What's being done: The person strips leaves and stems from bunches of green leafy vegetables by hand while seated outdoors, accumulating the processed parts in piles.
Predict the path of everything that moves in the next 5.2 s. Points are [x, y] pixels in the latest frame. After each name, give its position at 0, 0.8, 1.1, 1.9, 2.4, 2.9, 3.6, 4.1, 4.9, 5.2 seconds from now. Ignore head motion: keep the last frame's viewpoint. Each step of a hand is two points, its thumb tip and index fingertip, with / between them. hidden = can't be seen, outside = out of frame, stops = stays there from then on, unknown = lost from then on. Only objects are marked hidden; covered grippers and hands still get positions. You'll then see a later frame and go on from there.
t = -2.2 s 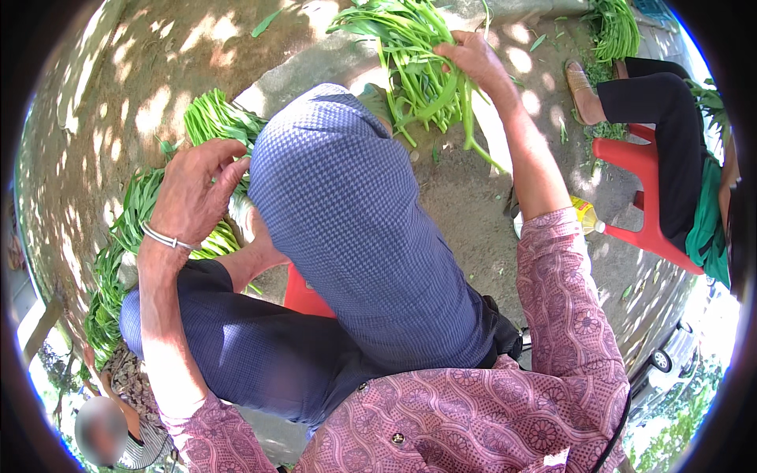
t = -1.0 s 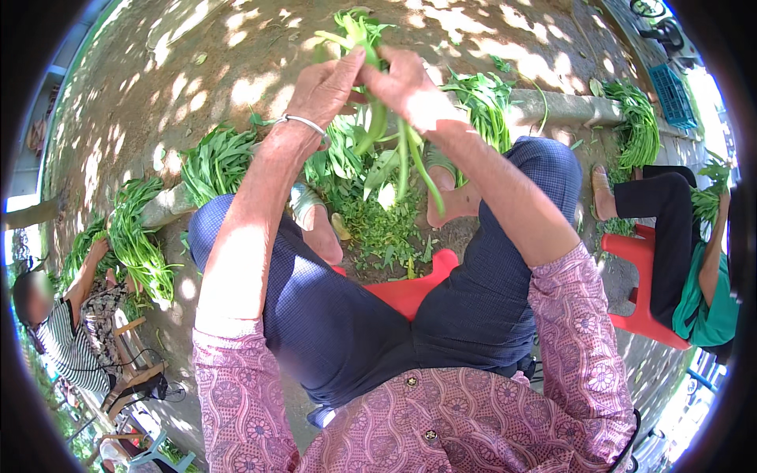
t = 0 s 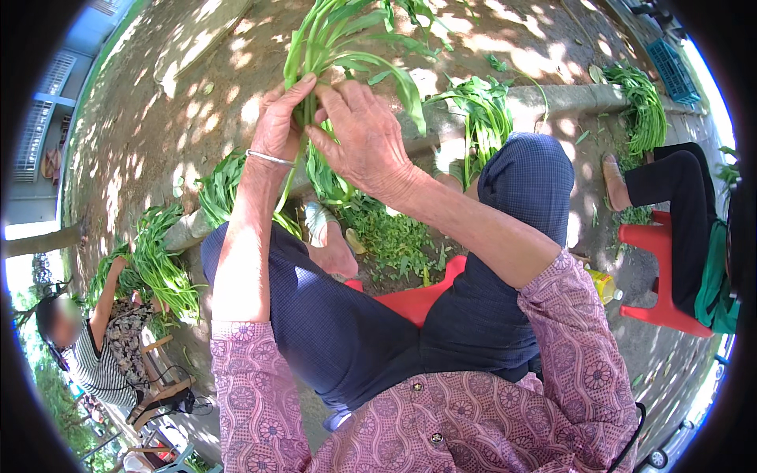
bunch of water spinach: [310, 61] [319, 80] [325, 86] [317, 94] [312, 90] [292, 85] [301, 91] [301, 91] [250, 104] [165, 165]
leafy water spinach shoots: hidden hidden hidden [439, 118] [431, 104] [428, 98] [447, 133] [441, 136] [431, 95] [419, 105]
left hand: [305, 76]/[316, 76] [305, 103]/[307, 118] [316, 108]/[307, 126] [321, 114]/[306, 125] [313, 104]/[305, 116] [276, 102]/[280, 103] [296, 104]/[291, 120] [305, 105]/[293, 122] [236, 89]/[236, 105] [163, 157]/[158, 173]
right hand: [317, 126]/[321, 91] [416, 47]/[404, 46] [391, 71]/[388, 67] [385, 89]/[389, 89] [406, 43]/[410, 62] [406, 44]/[402, 61] [384, 99]/[373, 111] [374, 108]/[367, 116] [406, 49]/[396, 61] [382, 65]/[377, 75]

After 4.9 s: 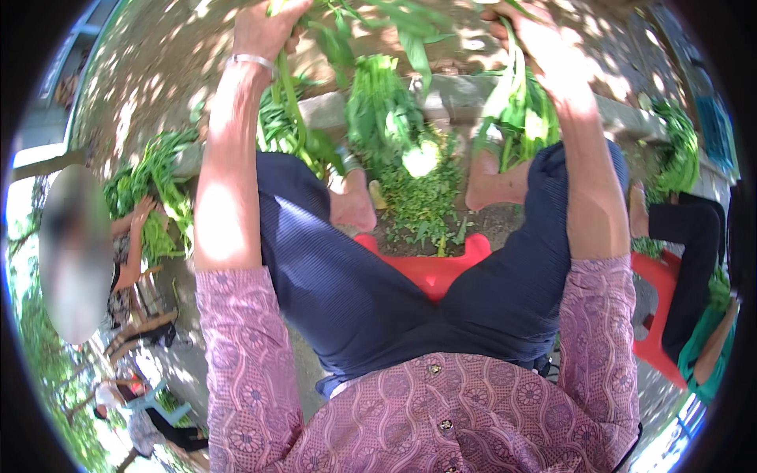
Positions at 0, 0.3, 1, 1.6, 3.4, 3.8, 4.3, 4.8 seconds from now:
bunch of water spinach: [310, 21] [188, 80] [246, 160] [251, 169] hidden hidden hidden hidden
leafy water spinach shoots: [512, 65] [500, 71] [465, 60] [448, 60] hidden hidden hidden hidden
left hand: [300, 1]/[292, 20] [188, 70]/[178, 88] [256, 171]/[240, 180] [266, 196]/[250, 186] [359, 87]/[353, 89] [366, 49]/[361, 57] [422, 112]/[419, 104] [440, 116]/[440, 112]
right hand: [500, 14]/[484, 21] [472, 20]/[462, 28] [435, 26]/[433, 44] [421, 30]/[419, 49] outside outside [476, 32]/[468, 39] [550, 165]/[547, 167]

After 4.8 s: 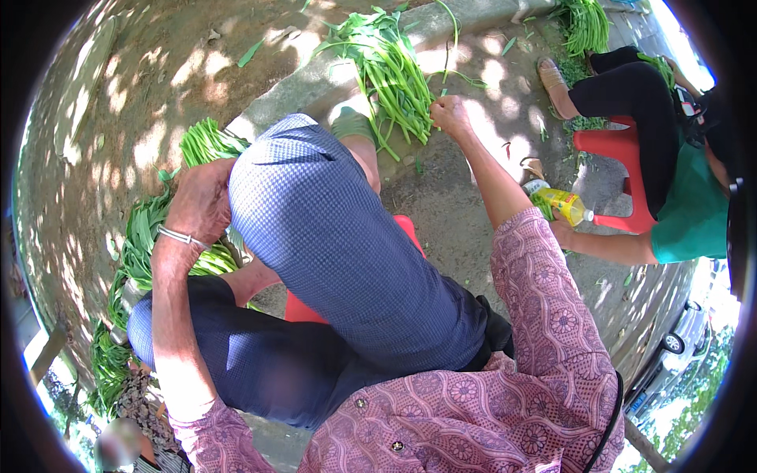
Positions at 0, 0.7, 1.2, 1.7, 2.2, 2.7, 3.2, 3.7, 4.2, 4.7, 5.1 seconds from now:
bunch of water spinach: hidden [408, 75] [416, 56] [402, 0] outside [138, 101] [140, 105] [138, 117] [130, 129] [129, 131] [122, 145]
left hand: [239, 182]/[243, 173] [246, 184]/[250, 170] [251, 186]/[253, 174] [238, 184]/[233, 174] [184, 139]/[199, 133] [146, 124]/[166, 108] [141, 128]/[160, 111] [134, 136]/[166, 125] [121, 149]/[166, 152] [124, 152]/[143, 151] [115, 157]/[131, 160]
right hand: [431, 105]/[430, 108] [412, 98]/[426, 86] [426, 77]/[432, 73] [405, 15]/[410, 20] outside [186, 155]/[181, 108] [190, 216]/[149, 162] [177, 233]/[137, 195] [186, 60]/[178, 43] [212, 95]/[229, 83] [206, 91]/[218, 85]

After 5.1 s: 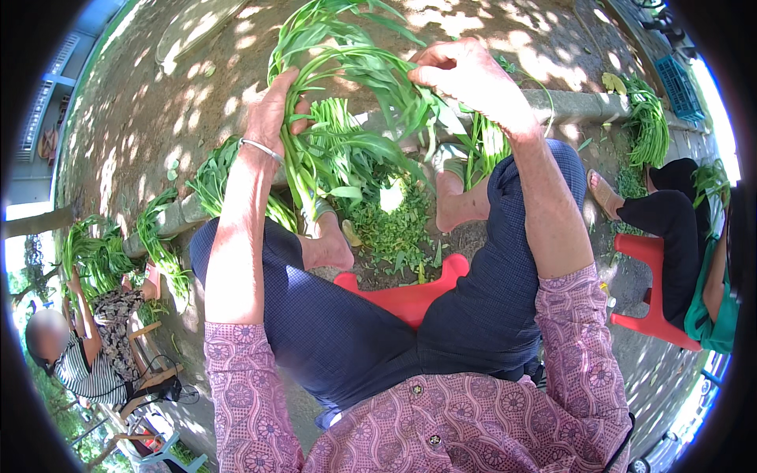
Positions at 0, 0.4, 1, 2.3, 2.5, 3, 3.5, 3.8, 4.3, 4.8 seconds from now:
bunch of water spinach: [313, 61] [311, 59] [323, 70] [319, 68] [316, 68] [311, 65] [324, 61] [327, 67] [334, 74] [318, 76]
leafy water spinach shoots: hidden hidden hidden hidden hidden hidden [476, 75] [504, 66] [469, 107] [473, 127]
left hand: [293, 68]/[300, 81] [300, 73]/[306, 78] [323, 84]/[325, 95] [319, 75]/[313, 95] [319, 78]/[309, 95] [318, 72]/[313, 86] [313, 75]/[315, 96] [321, 88]/[321, 95] [326, 94]/[318, 96] [311, 91]/[298, 90]
right hand: [418, 71]/[417, 73] [432, 43]/[434, 47] [407, 85]/[398, 89] [388, 99]/[391, 113] [387, 106]/[390, 118] [420, 63]/[418, 73] [492, 6]/[482, 8] [476, 13]/[468, 15] [417, 67]/[417, 66] [414, 105]/[431, 107]

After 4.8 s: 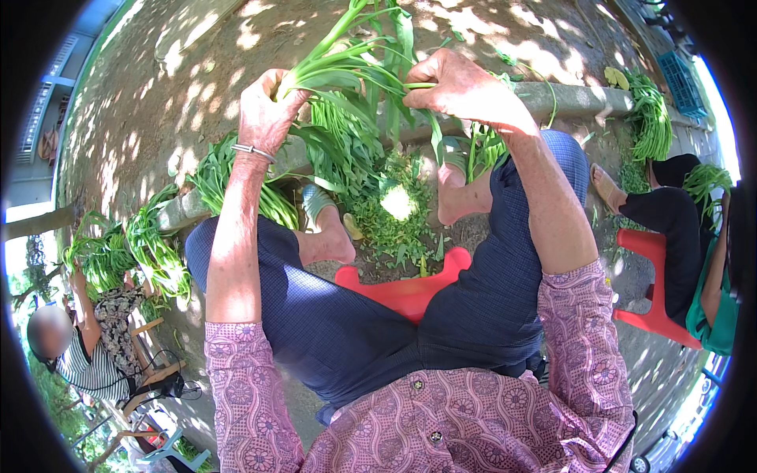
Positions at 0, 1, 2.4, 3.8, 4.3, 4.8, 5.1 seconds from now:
bunch of water spinach: [317, 69] [125, 179] [242, 206] hidden hidden hidden hidden
leafy water spinach shoots: [473, 118] [424, 78] [419, 83] [368, 101] [315, 140] hidden hidden
left hand: [311, 84]/[298, 83] [130, 185]/[117, 189] [271, 224]/[241, 218] [374, 103]/[376, 109] [320, 125]/[319, 132] [324, 108]/[317, 111] [443, 158]/[457, 147]
right hand: [414, 96]/[431, 98] [395, 82]/[408, 79] [394, 91]/[402, 87] [363, 46]/[368, 75] [400, 25]/[400, 34] outside/[434, 9] [552, 72]/[543, 78]

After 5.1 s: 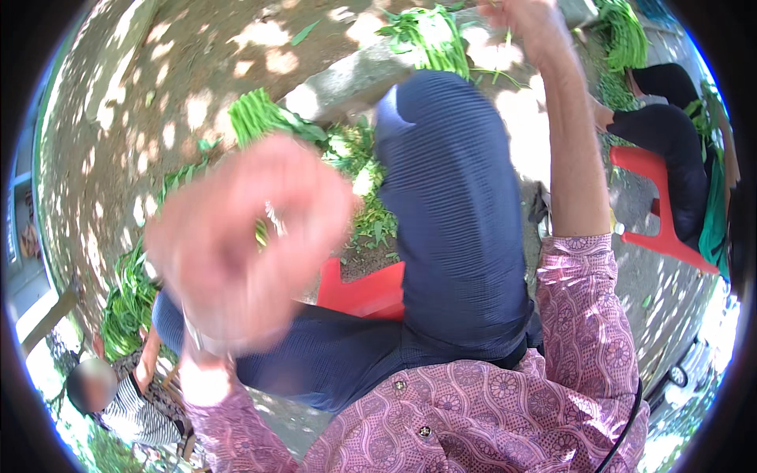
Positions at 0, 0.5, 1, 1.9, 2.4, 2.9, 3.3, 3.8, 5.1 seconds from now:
bunch of water spinach: hidden hidden hidden [428, 66] [426, 61] [430, 59] [429, 53] [432, 62] [473, 19]
left hand: [297, 225]/[319, 187] outside outside [372, 230]/[363, 189] [384, 227]/[365, 195] [370, 228]/[370, 189] [350, 217]/[365, 188] [286, 132]/[305, 141] [330, 164]/[329, 154]
right hand: outside [475, 120]/[474, 128] [446, 102]/[442, 108] [404, 93]/[417, 89] [402, 81]/[411, 81] [411, 76]/[427, 73] [405, 77]/[422, 71] [440, 76]/[453, 67] [459, 25]/[467, 37]

